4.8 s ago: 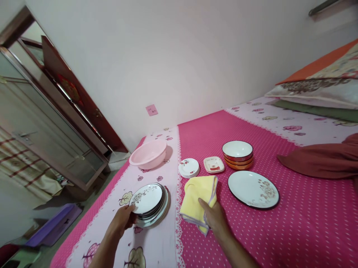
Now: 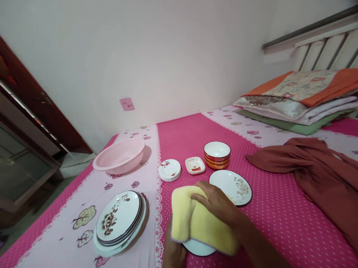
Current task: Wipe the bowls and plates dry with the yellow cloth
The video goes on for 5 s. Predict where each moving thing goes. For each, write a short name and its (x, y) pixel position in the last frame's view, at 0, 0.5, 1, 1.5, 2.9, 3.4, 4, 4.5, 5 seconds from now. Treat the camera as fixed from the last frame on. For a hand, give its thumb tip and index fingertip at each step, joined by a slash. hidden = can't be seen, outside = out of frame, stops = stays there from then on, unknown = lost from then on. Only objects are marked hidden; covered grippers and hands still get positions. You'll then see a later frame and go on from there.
yellow cloth: (200, 220) (183, 215) (198, 218) (196, 219) (187, 209) (186, 217) (208, 221) (207, 234) (197, 225)
white floral plate with dark rim: (196, 231) (172, 208) (187, 224) (187, 221) (181, 215) (184, 215) (189, 215) (191, 231) (182, 215)
right hand: (191, 193)/(196, 195) (187, 193)/(186, 192) (192, 191)/(189, 191) (189, 192)/(187, 192) (182, 200)/(183, 188) (186, 227)/(179, 225) (202, 186)/(201, 184) (194, 201)/(194, 203) (189, 190)/(191, 190)

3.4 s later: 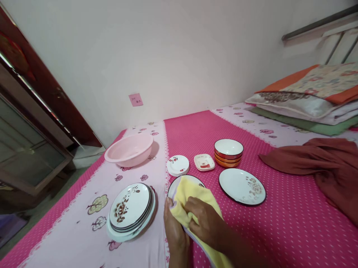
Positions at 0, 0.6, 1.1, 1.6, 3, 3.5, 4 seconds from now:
yellow cloth: (196, 211) (220, 217) (218, 229) (208, 220) (203, 209) (191, 216) (187, 220)
white floral plate with dark rim: (194, 209) (199, 209) (201, 224) (191, 209) (190, 191) (177, 184) (167, 181)
right hand: (196, 221)/(189, 218) (214, 182)/(212, 180) (204, 196)/(204, 198) (200, 185)/(200, 186) (206, 182)/(203, 183) (194, 198)/(176, 207) (190, 196)/(179, 200)

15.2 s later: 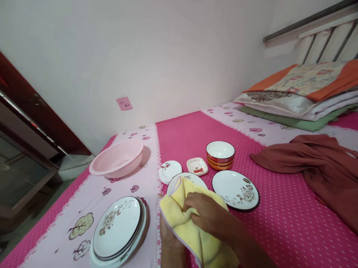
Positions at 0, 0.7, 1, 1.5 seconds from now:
yellow cloth: (193, 223) (200, 217) (207, 231) (208, 233)
white floral plate with dark rim: (189, 192) (187, 208) (186, 217) (185, 237)
left hand: (172, 197)/(180, 192) (199, 207)/(201, 196) (198, 210)/(201, 200) (193, 214)/(195, 204)
right hand: (197, 216)/(185, 217) (196, 187)/(190, 171) (194, 204)/(187, 194) (192, 206)/(196, 206)

